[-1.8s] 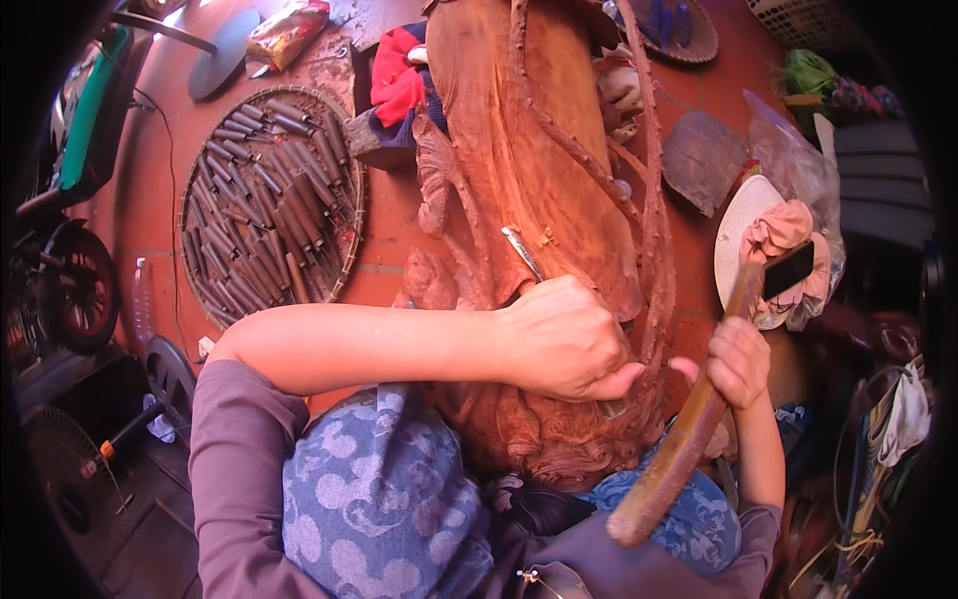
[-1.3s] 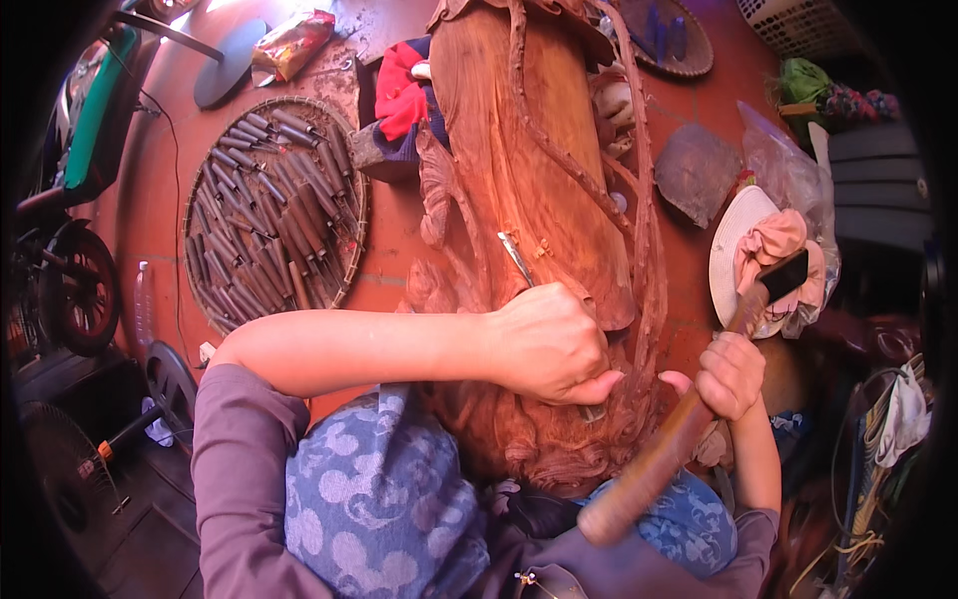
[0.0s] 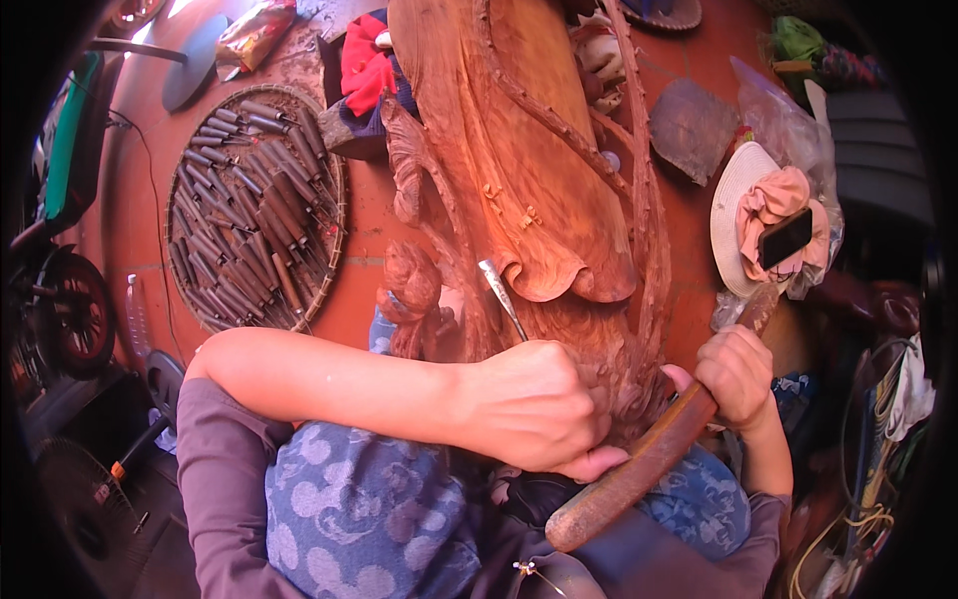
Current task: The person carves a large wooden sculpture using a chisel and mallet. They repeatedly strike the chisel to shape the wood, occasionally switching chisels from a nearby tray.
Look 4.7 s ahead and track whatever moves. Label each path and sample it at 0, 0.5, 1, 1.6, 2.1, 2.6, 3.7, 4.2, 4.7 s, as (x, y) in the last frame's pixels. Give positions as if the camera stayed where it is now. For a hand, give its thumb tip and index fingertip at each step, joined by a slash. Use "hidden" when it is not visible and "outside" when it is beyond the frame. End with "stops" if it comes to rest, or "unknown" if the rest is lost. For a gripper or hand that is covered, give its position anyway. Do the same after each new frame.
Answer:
metal carving chisel: (527, 340) (526, 335) (530, 313) (524, 303) (521, 283) (519, 278) (511, 262) (507, 250) (500, 235)
wooden stick mallet: (669, 434) (665, 433) (659, 425) (674, 428) (675, 398) (670, 398) (675, 386) (671, 388) (684, 407)
left hand: (595, 462)/(551, 427) (609, 456)/(567, 425) (592, 433)/(557, 408) (595, 424)/(552, 400) (596, 400)/(552, 381) (587, 388)/(543, 368) (578, 376)/(534, 357) (576, 362)/(528, 345) (576, 355)/(528, 332)
right hand: (666, 375)/(700, 370) (658, 381)/(686, 379) (653, 380)/(684, 372) (667, 366)/(706, 363) (681, 325)/(710, 335) (678, 326)/(709, 336) (684, 334)/(716, 352) (687, 319)/(710, 334) (683, 322)/(708, 335)

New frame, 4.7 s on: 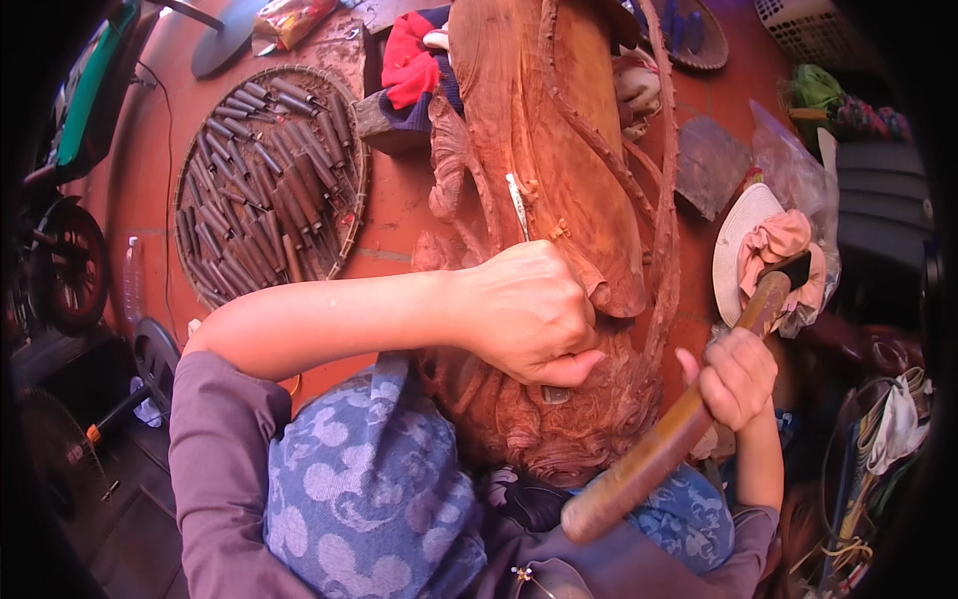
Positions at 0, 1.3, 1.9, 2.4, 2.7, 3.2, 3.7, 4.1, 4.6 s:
metal carving chisel: (528, 243) (557, 274) (550, 267) (544, 260) (542, 259) (543, 251) (542, 244) (555, 288) (546, 287)
wooden stick mallet: (681, 425) (679, 421) (689, 417) (691, 420) (691, 414) (683, 421) (675, 414) (666, 419) (662, 420)
left hand: (588, 365)/(543, 338) (636, 376)/(580, 356) (618, 371)/(566, 351) (614, 364)/(562, 345) (607, 364)/(557, 342) (609, 358)/(563, 337) (607, 358)/(560, 333) (606, 410)/(565, 381) (603, 395)/(565, 375)
right hand: (686, 345)/(709, 359) (681, 349)/(710, 359) (679, 348)/(710, 356) (685, 348)/(713, 359) (682, 348)/(707, 361) (691, 344)/(711, 358) (689, 344)/(710, 358) (683, 357)/(708, 366) (678, 364)/(699, 369)

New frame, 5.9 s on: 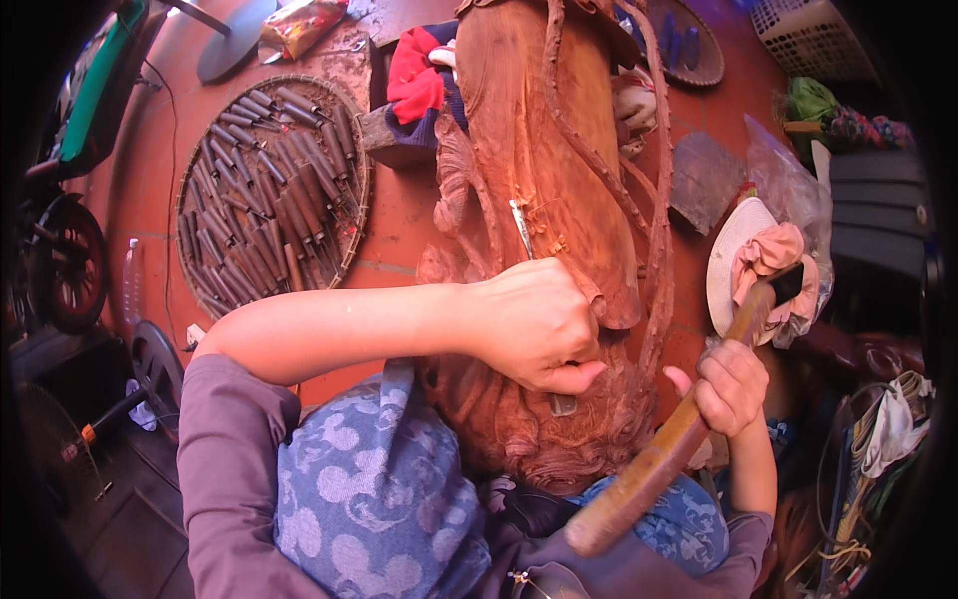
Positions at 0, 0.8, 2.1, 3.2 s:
metal carving chisel: (533, 261) (527, 236) (468, 381) (546, 321)
wooden stick mallet: (681, 433) (676, 425) (604, 464) (605, 469)
left hand: (588, 370)/(547, 348) (573, 355)/(546, 332) (526, 480)/(533, 450) (602, 428)/(564, 402)
right hand: (678, 361)/(702, 375) (686, 356)/(706, 364) (616, 470)/(629, 448) (618, 462)/(631, 449)

